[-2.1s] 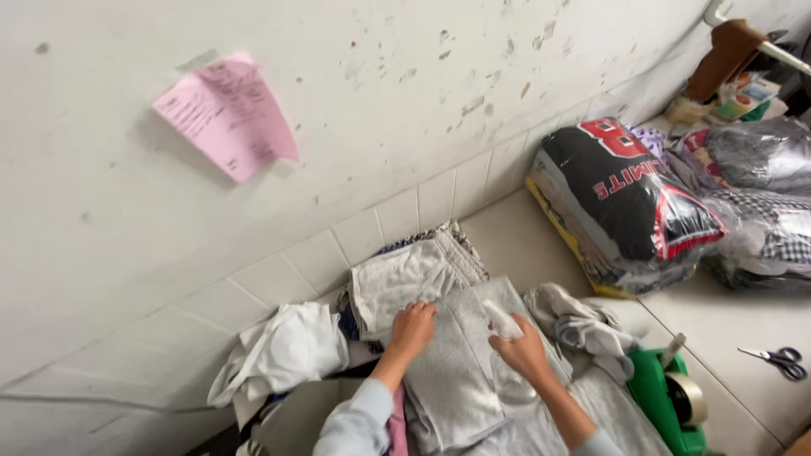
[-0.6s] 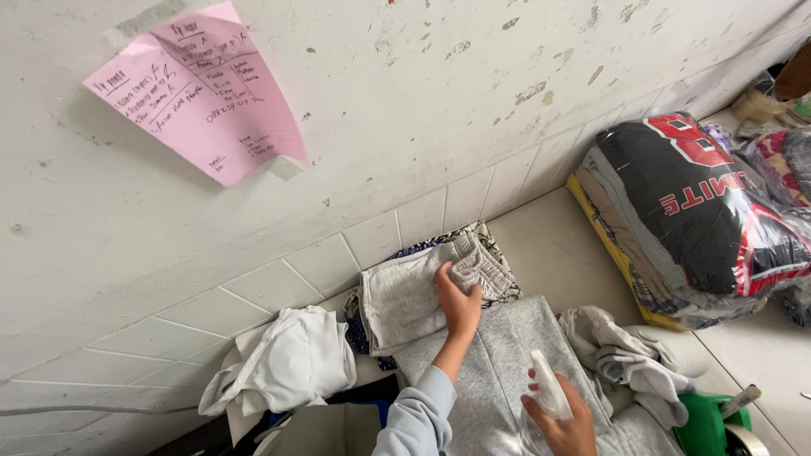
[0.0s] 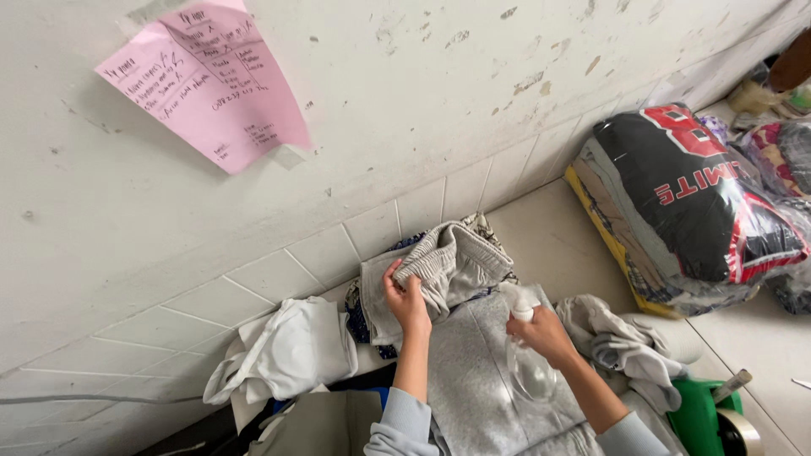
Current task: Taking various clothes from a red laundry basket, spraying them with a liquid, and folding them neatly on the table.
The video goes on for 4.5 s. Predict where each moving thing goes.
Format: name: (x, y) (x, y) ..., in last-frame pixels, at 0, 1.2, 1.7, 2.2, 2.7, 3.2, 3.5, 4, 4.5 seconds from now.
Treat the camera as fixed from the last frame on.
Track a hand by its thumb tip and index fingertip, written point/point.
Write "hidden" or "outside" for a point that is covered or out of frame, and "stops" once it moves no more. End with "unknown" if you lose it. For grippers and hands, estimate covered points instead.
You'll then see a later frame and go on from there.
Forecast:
clear spray bottle: (527, 345) hidden hidden (613, 378) (504, 337) (521, 339) (555, 345) (502, 343) (393, 384)
folded beige shorts: (428, 276) (423, 286) (424, 286) (412, 281) (401, 278) (408, 276) (436, 279) stops
left hand: (422, 286)/(404, 267) (510, 289)/(513, 277) (511, 279)/(507, 277) (452, 280)/(456, 276) (403, 286)/(407, 284) (430, 270)/(428, 262) (436, 283)/(435, 262) (313, 367)/(308, 357) outside

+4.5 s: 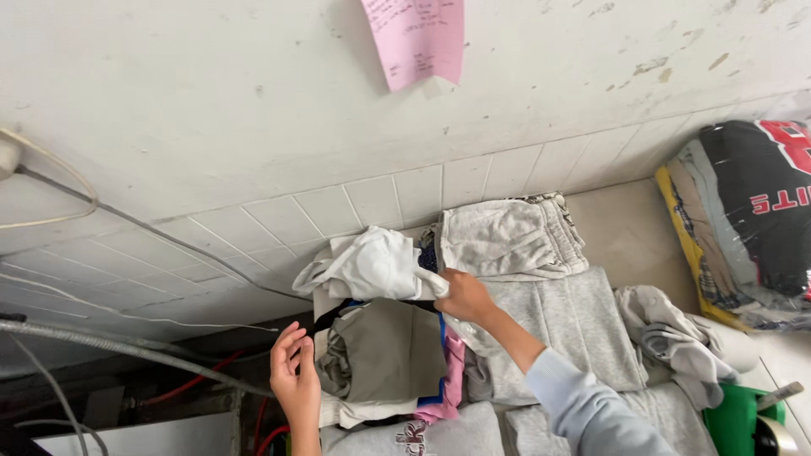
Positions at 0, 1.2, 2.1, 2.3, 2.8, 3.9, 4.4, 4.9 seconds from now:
clear spray bottle: (459, 310) outside (618, 416) (609, 407) outside outside outside outside
folded grey garment with seams: (551, 332) (551, 332) (577, 319) (572, 319) (553, 341) stops
folded grey sweatpants: (608, 424) (608, 424) (608, 424) (608, 424) (608, 424) (608, 424) (608, 424) (634, 448)
left hand: (307, 349)/(304, 341) (546, 431)/(555, 410) (562, 295)/(577, 284) (562, 298)/(575, 286) (561, 405)/(567, 386) (588, 442)/(569, 404) outside outside/(687, 445)
right hand: (443, 314)/(446, 302) outside (600, 414)/(614, 397) (593, 408)/(597, 386) outside outside outside outside

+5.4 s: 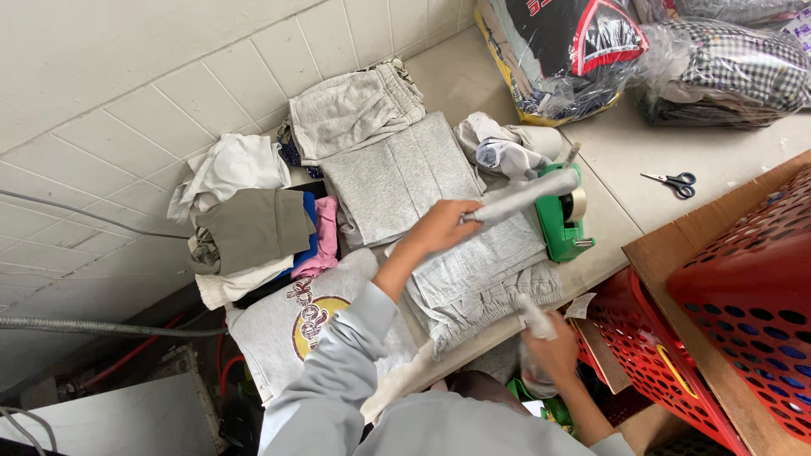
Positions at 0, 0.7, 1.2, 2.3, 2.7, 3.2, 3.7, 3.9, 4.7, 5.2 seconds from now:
clear spray bottle: (539, 346) (493, 374) (426, 426) (410, 415) (401, 379) (487, 184) (484, 87) stops
folded grey sweatpants: (488, 251) (480, 269) (480, 269) (480, 269) (480, 269) (480, 269) (480, 269) (480, 269) (463, 281) (463, 275)
Hard Rock Cafe sweatshirt: (317, 332) (317, 332) (317, 332) (319, 335) (328, 338) (328, 345) stops
left hand: (481, 232)/(487, 225) (395, 380)/(398, 334) (337, 412)/(340, 368) (317, 381)/(324, 357) (287, 389)/(266, 385) (277, 368)/(257, 387) (342, 321)/(312, 318) (437, 309)/(418, 309) (421, 305)/(411, 302) (396, 275)/(370, 259)
right hand: (524, 340)/(533, 331) (486, 382)/(476, 363) (421, 433)/(406, 415) (404, 422)/(402, 405) (398, 388)/(393, 376) (474, 187)/(476, 162) (476, 90)/(501, 76) (503, 146)/(519, 127) (502, 254)/(526, 224) (508, 171)/(510, 133)

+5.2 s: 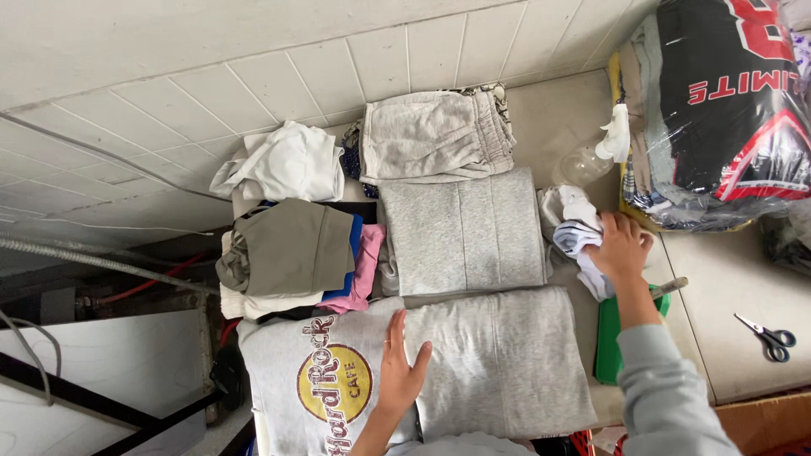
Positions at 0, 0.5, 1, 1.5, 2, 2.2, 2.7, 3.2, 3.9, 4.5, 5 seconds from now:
folded grey sweatpants: (497, 362) (497, 362) (497, 362) (497, 362) (497, 362) (497, 362) (497, 362) (497, 362) (535, 386) (503, 274) (473, 241)
left hand: (429, 350)/(405, 318) (437, 321)/(427, 298) (427, 276)/(399, 273) (426, 271)/(400, 272) (419, 277)/(400, 267) (416, 270)/(390, 262) (474, 340)/(452, 304) (478, 371)/(461, 334) (459, 388)/(434, 361) (378, 314)/(382, 304) (423, 276)/(399, 269)
right hand: (585, 255)/(604, 215) (578, 256)/(596, 219) (505, 246)/(542, 234) (539, 253)/(554, 249) (557, 270)/(570, 253) (560, 279)/(574, 266) (526, 306)/(550, 278) (539, 336)/(581, 320) (591, 390)/(595, 361) (587, 282)/(597, 229) (542, 241)/(557, 226)

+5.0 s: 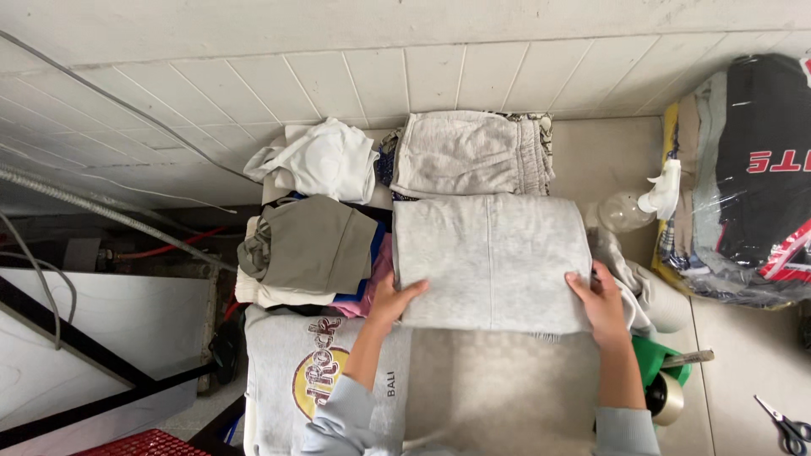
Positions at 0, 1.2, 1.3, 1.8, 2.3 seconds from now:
clothes stack with olive top: (310, 251) (310, 251) (316, 252) (332, 249) (328, 248)
left hand: (433, 289)/(411, 277) (219, 263)/(239, 272) (224, 248)/(255, 260) (265, 226)/(278, 244) (254, 234)/(259, 244)
right hand: (562, 276)/(580, 263) (366, 258)/(381, 271) (364, 251)/(383, 260) (384, 254)/(388, 253) (383, 270)/(410, 238)

